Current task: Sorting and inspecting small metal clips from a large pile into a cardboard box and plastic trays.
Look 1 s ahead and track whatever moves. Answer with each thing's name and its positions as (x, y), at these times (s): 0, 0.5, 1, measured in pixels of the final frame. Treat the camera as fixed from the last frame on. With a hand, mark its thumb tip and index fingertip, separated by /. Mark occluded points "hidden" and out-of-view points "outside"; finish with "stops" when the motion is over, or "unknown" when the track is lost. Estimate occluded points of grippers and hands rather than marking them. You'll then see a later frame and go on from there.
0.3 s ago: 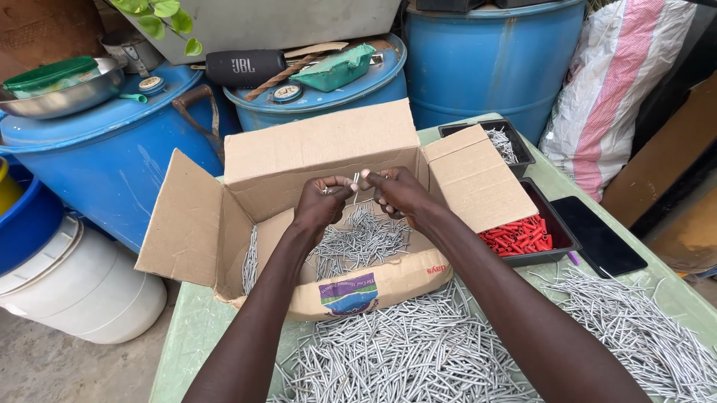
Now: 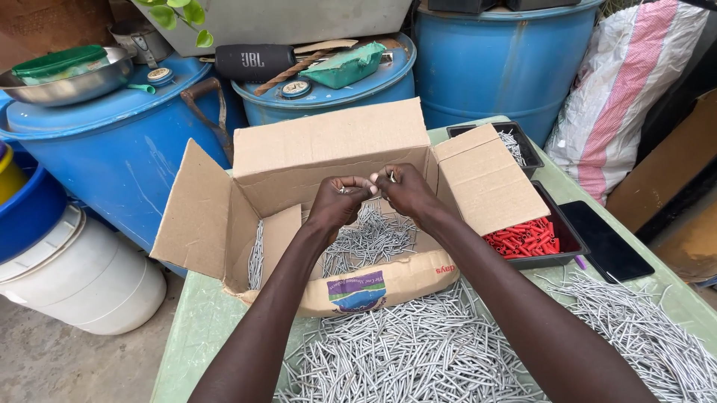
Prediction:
bunch of small grey metal clips: (343, 189) (335, 208) (402, 324)
bunch of small grey metal clips: (392, 178) (394, 197) (425, 312)
left hand: (377, 192)/(375, 190) (335, 173)/(357, 187) (401, 327)/(415, 319)
right hand: (375, 177)/(373, 188) (374, 176)/(372, 185) (420, 329)/(416, 323)

